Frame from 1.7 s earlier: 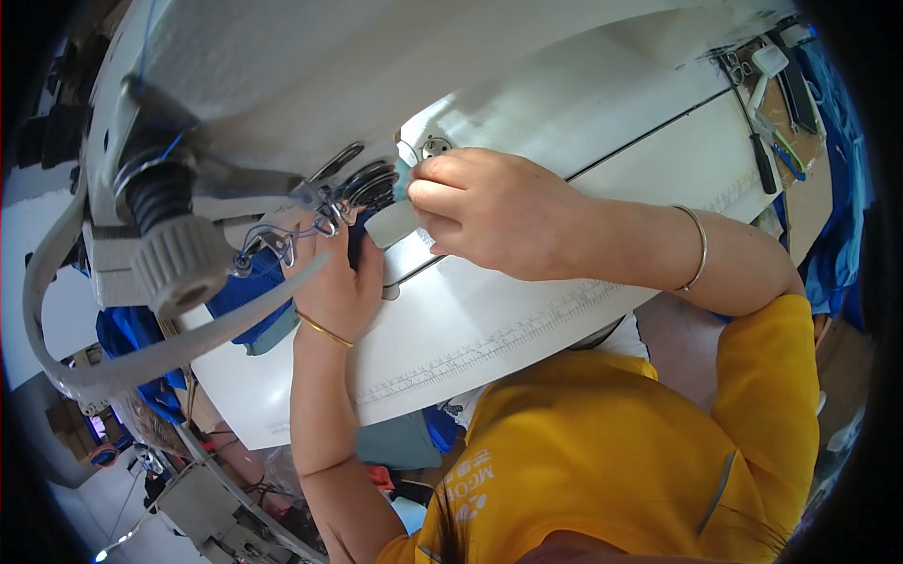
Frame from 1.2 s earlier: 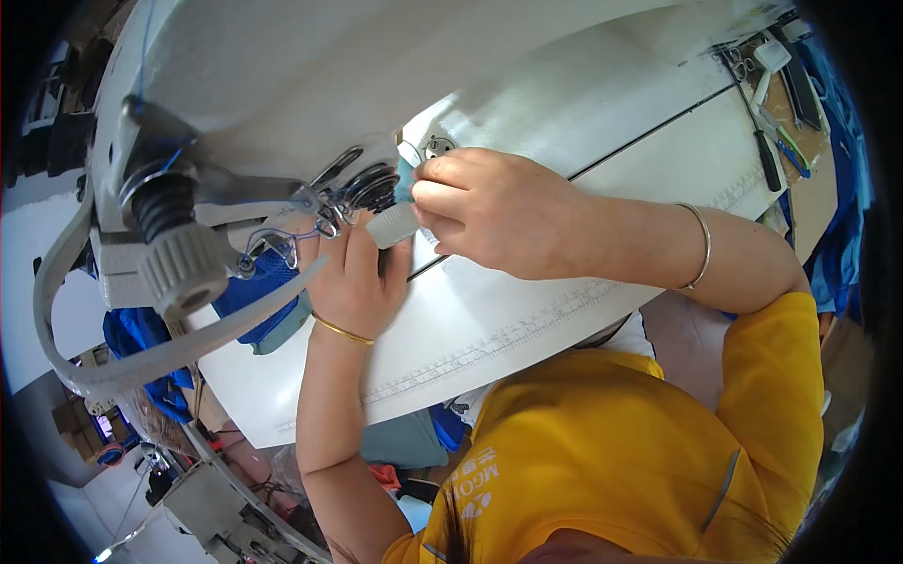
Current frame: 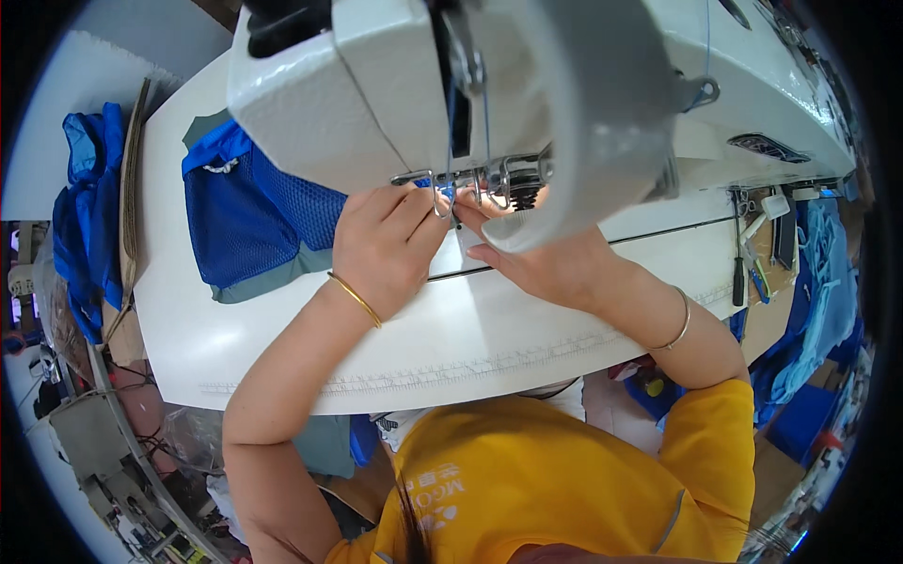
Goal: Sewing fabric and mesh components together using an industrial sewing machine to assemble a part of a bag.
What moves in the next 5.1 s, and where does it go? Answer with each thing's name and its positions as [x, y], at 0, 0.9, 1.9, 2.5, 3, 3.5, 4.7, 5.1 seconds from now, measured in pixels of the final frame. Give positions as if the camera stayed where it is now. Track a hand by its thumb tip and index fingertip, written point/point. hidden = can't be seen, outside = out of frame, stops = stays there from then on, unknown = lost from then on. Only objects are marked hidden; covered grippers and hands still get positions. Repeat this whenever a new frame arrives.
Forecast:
blue mesh and grey-green fabric bag panel: [275, 190] [291, 166] [239, 180] [341, 307] [328, 301] [389, 338] [388, 350] [387, 337]
left hand: [429, 231]/[441, 211] [431, 222]/[442, 202] [370, 176]/[367, 156] [404, 250]/[374, 193] [289, 185]/[278, 181] [374, 222]/[381, 200] [402, 245]/[411, 235] [388, 229]/[408, 218]
right hand: [480, 256]/[487, 245] [481, 248]/[465, 204] [475, 252]/[478, 224] [496, 229]/[494, 219] [433, 403]/[412, 369] [520, 398]/[505, 357] [492, 426]/[479, 395] [489, 424]/[479, 398]

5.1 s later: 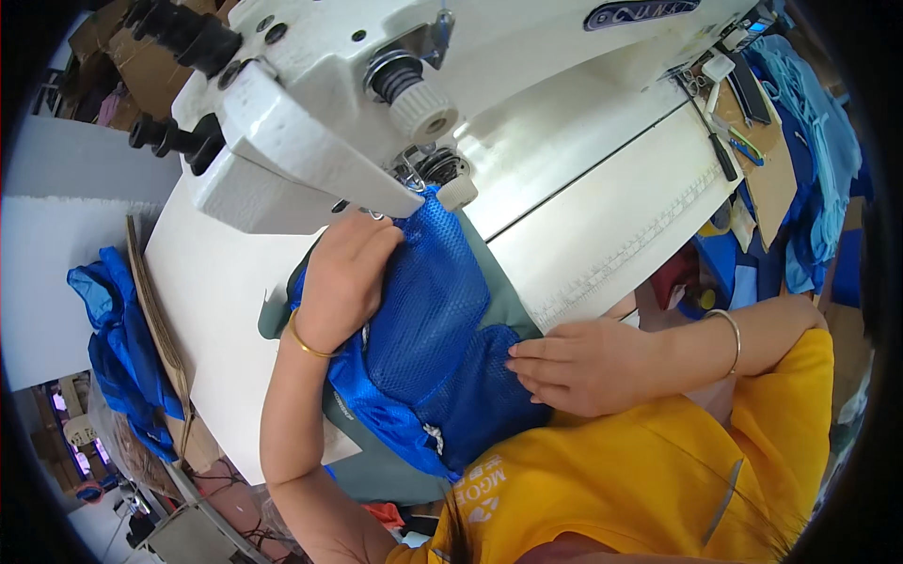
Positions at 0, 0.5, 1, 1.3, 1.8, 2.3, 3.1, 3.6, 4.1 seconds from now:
left hand: [386, 254]/[398, 237] [371, 246]/[380, 230] [401, 213]/[381, 214] [390, 226]/[383, 213] [409, 253]/[426, 216] [423, 264]/[432, 207] [427, 268]/[432, 209] [423, 268]/[426, 206] [413, 274]/[435, 216]
right hand: [544, 391]/[526, 371] [431, 220]/[442, 226] [435, 243]/[463, 272] [434, 242]/[463, 271] [429, 246]/[457, 270] [515, 324]/[492, 278] [452, 252]/[479, 287] [445, 244]/[480, 276] [441, 266]/[474, 289]

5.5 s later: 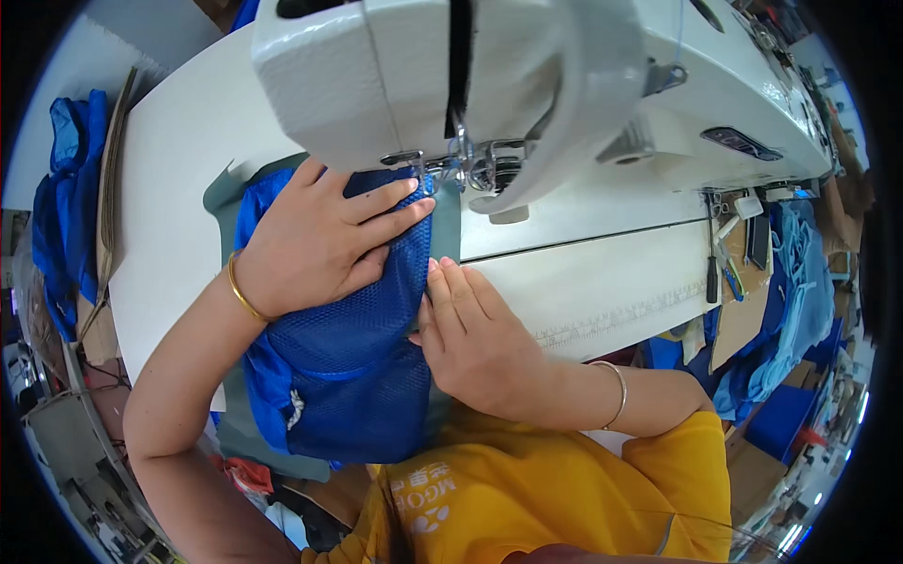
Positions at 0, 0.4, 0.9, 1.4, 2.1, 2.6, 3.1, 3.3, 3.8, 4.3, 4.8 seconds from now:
blue mesh and grey-green fabric bag panel: [346, 327] [339, 329] [316, 311] [309, 302] [312, 307] [339, 325] [357, 337] [368, 318] [358, 314] [363, 311] [353, 312]
left hand: [377, 251]/[421, 204] [375, 252]/[419, 206] [360, 237]/[412, 198] [354, 234]/[413, 200] [351, 234]/[413, 197] [371, 239]/[415, 196] [379, 287]/[412, 224] [387, 362]/[433, 309] [362, 332]/[407, 302] [374, 343]/[403, 312] [379, 337]/[400, 315]
right hand: [426, 337]/[437, 295] [422, 334]/[435, 294] [398, 335]/[409, 292] [391, 332]/[402, 289] [390, 382]/[385, 322] [427, 388]/[421, 329] [434, 382]/[430, 322] [440, 379]/[438, 318] [434, 378]/[433, 321] [437, 375]/[439, 326] [449, 377]/[449, 334]

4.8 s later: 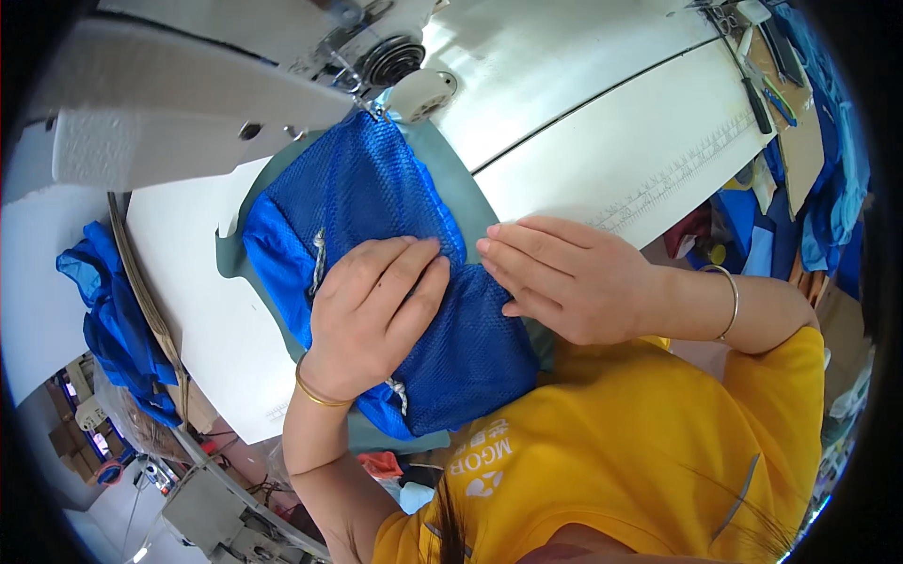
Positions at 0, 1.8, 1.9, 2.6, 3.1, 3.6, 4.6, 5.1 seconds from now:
blue mesh and grey-green fabric bag panel: [388, 279] [384, 278] [385, 276] [378, 275] [371, 260] [376, 259] [392, 262] [398, 263]
left hand: [425, 293]/[434, 262] [436, 271]/[442, 223] [436, 271]/[443, 222] unknown
right hand: [517, 306]/[497, 260] [510, 266]/[480, 223] [513, 266]/[483, 222] [503, 245]/[474, 203] [488, 200]/[455, 166] [501, 222]/[470, 187] [425, 197]/[437, 232] [494, 250]/[466, 211]

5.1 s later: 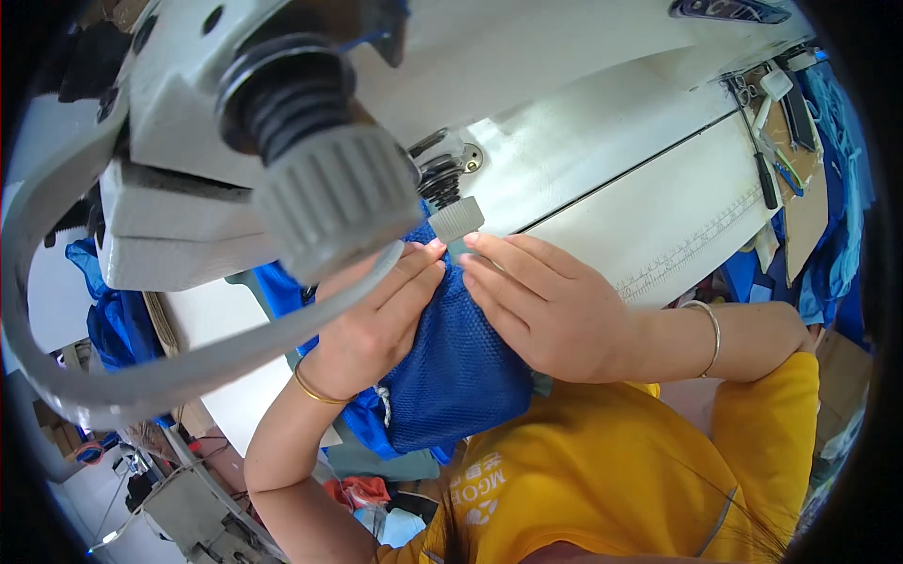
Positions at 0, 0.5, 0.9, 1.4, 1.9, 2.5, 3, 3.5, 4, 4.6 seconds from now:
blue mesh and grey-green fabric bag panel: [412, 321] [411, 316] [400, 321] [399, 315] [398, 306] [389, 303] [374, 282] [407, 309] [410, 388] [372, 273]
left hand: [428, 285]/[438, 264] [421, 289]/[432, 265] [411, 287]/[420, 270] [428, 286]/[439, 267] [439, 278]/[446, 264] [440, 282]/[445, 259] [421, 254]/[425, 232] [410, 256]/[429, 224] [412, 248]/[433, 226] [402, 222]/[413, 205]
right hand: [500, 318]/[478, 280] [513, 322]/[487, 276] [518, 323]/[491, 274] [507, 314]/[481, 278] [510, 317]/[485, 281] [510, 309]/[483, 275] [490, 267]/[469, 243] [491, 274]/[467, 247] [495, 278]/[469, 248] [489, 246]/[484, 238]

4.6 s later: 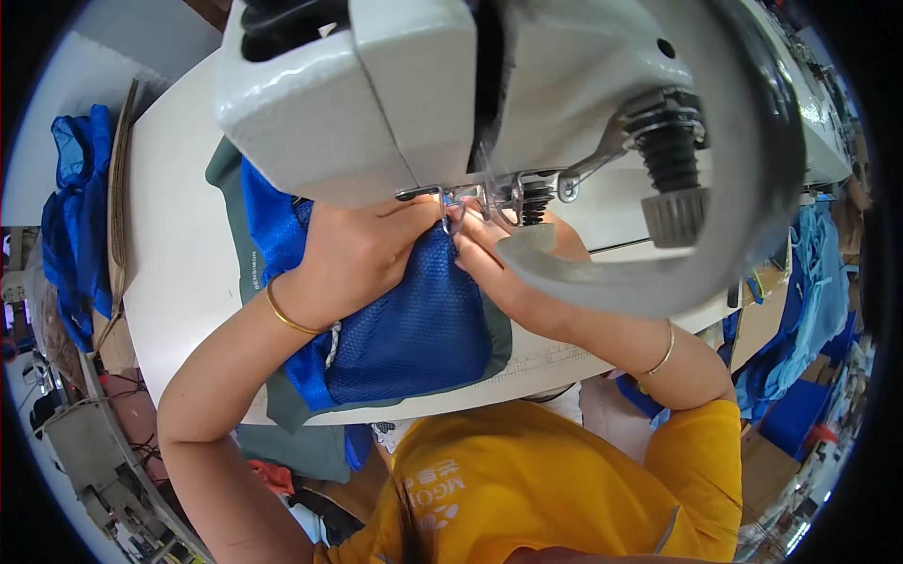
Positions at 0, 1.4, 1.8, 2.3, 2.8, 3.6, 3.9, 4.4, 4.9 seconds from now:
blue mesh and grey-green fabric bag panel: [370, 261] [475, 290] [471, 282] [464, 291] [461, 293] [470, 301] [451, 294] [452, 294] [483, 276]
left hand: [417, 222]/[436, 209] [420, 230]/[387, 209] [387, 222]/[381, 199] [399, 215]/[410, 191] [403, 189]/[384, 182] [417, 249]/[432, 216] [415, 253]/[432, 216] [422, 247]/[438, 207] [451, 377]/[481, 333]
right hand: [486, 271]/[485, 262] [543, 326]/[539, 318] [542, 317]/[536, 308] [451, 240]/[452, 255] [450, 242]/[455, 256] [446, 247]/[448, 256] [457, 296]/[463, 261] [468, 287]/[468, 247] [498, 373]/[509, 327]

